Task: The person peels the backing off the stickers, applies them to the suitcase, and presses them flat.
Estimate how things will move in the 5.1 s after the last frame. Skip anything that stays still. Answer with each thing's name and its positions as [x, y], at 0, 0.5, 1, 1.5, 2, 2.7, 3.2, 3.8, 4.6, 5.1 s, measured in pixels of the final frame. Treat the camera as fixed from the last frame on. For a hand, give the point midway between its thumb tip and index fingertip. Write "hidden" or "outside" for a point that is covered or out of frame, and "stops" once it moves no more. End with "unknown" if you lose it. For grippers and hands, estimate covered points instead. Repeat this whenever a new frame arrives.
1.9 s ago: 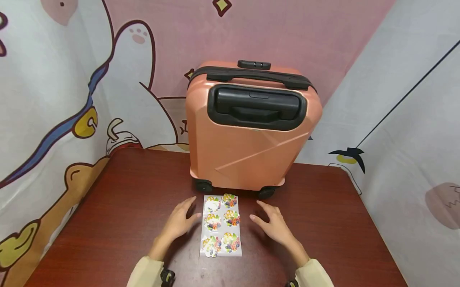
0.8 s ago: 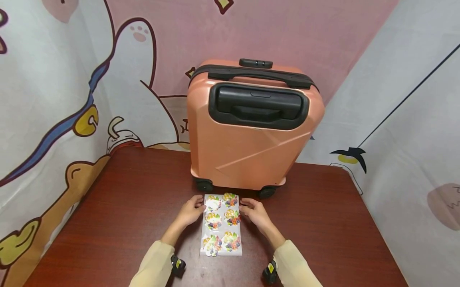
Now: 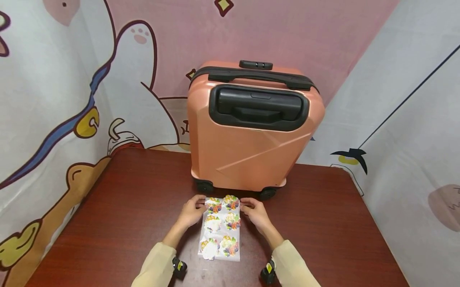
colorful fruit sticker: [213, 205] [216, 207] [217, 206] [218, 207] [220, 207] [220, 208] [220, 208] [219, 209] [220, 209] [228, 203]
right hand: [246, 204] [246, 205] [248, 204] [252, 203] [238, 201] [231, 204] [231, 206] [231, 209] [232, 210] [240, 206]

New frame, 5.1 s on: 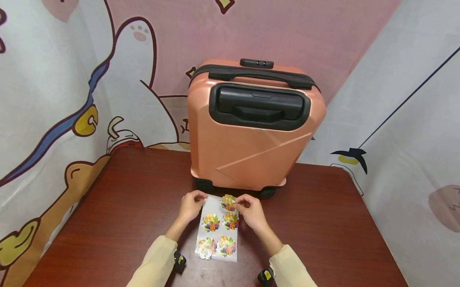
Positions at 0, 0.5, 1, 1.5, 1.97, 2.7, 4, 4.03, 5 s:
colorful fruit sticker: [228, 203] [232, 203] [232, 203] [229, 201] [228, 197] [227, 178] [219, 151] [219, 150] [214, 137]
left hand: [211, 200] [208, 205] [208, 203] [224, 197] [226, 195] [226, 176] [218, 151] [218, 150] [213, 137]
right hand: [240, 206] [246, 207] [247, 206] [243, 203] [241, 198] [239, 180] [230, 154] [230, 153] [226, 140]

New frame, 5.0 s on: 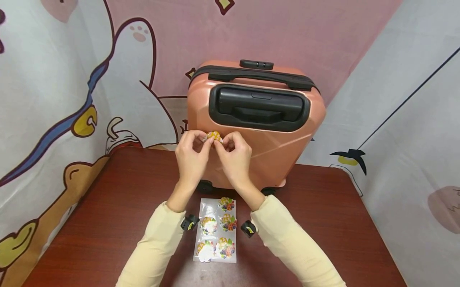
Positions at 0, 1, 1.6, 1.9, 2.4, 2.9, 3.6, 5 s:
left hand: [213, 138] [213, 132] [212, 132] [211, 132] [210, 132] [207, 131] [201, 132] [206, 137]

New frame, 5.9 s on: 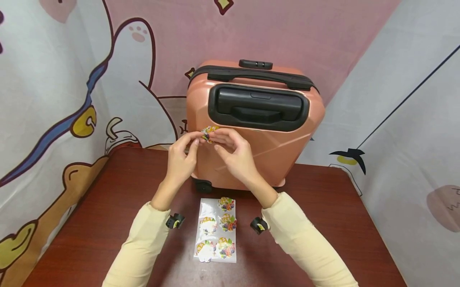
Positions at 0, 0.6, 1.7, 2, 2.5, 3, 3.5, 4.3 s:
right hand: [219, 139] [218, 150] [218, 139] [218, 144] [224, 137] [225, 145] [230, 143] [234, 142]

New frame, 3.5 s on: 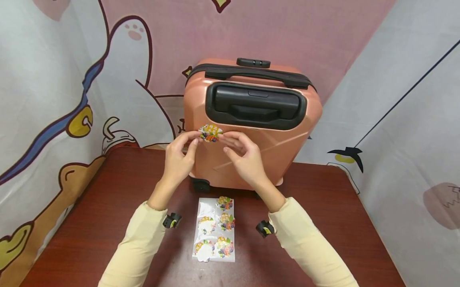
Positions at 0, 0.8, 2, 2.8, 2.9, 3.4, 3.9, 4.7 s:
left hand: [204, 137] [204, 138] [203, 144] [205, 166] [204, 169] [203, 185] [202, 199] [202, 203]
right hand: [228, 142] [231, 141] [237, 149] [240, 176] [241, 181] [242, 197] [241, 206] [241, 208]

